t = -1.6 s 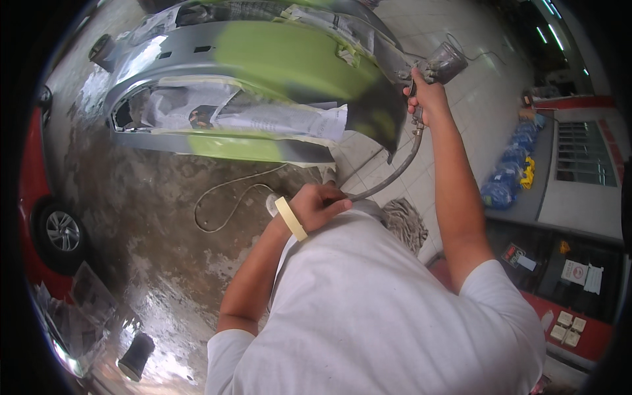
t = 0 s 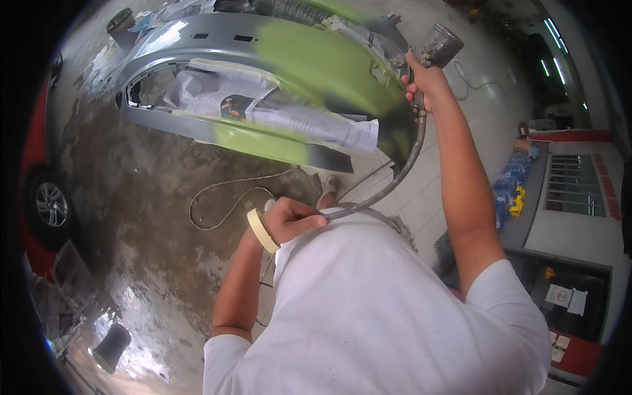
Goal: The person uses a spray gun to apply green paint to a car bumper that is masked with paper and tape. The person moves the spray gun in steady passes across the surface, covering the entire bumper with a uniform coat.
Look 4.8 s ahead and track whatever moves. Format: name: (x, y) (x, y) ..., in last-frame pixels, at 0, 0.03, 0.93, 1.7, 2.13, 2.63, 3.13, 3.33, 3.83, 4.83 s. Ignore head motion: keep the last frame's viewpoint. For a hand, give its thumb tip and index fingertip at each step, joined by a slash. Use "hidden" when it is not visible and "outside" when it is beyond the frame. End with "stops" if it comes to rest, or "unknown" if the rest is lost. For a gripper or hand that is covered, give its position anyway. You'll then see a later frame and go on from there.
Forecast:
metal spray gun with paint cup: (423, 59) (423, 59) (350, 16) (381, 15) outside (461, 73) (512, 149) (524, 169) (525, 184) (529, 193)
grey air hose: (389, 188) (389, 187) (337, 144) (374, 148) (333, 128) (428, 216) (475, 247) (492, 252) (508, 254) (525, 251)
left hand: (325, 223)/(320, 224) (326, 222)/(320, 223) (277, 212)/(283, 213) (319, 197)/(318, 203) (293, 196)/(299, 199) (339, 224)/(337, 206) (582, 340)/(589, 333) (587, 318)/(590, 314) (586, 299)/(584, 298) (509, 231)/(503, 221)
right hand: (404, 52)/(404, 69) (406, 53)/(406, 70) (333, 10)/(337, 25) (361, 14)/(366, 29) outside/(311, 1) (459, 78)/(450, 93) (513, 155)/(500, 161) (526, 175)/(514, 180) (527, 190)/(517, 195) (533, 202)/(521, 210)

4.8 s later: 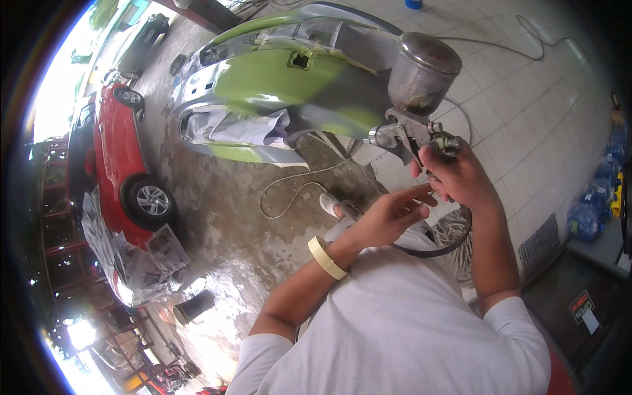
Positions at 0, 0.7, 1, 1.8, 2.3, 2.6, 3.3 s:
metal spray gun with paint cup: (415, 125) (437, 138) (445, 143) (330, 206) (231, 257) (220, 253) (222, 255)
grey air hose: (430, 254) (443, 220) (449, 210) (329, 294) (275, 302) (269, 293) (271, 292)
left hand: (427, 210)/(433, 193) (436, 206)/(437, 206) (442, 199)/(444, 200) (299, 256)/(296, 264) (260, 287)/(266, 283) (262, 286)/(263, 285) (268, 278)/(269, 272)
right hand: (421, 142)/(422, 166) (442, 158)/(433, 151) (451, 161)/(441, 149) (323, 221)/(325, 232) (228, 264)/(238, 267) (217, 260)/(228, 265) (220, 266)/(230, 270)

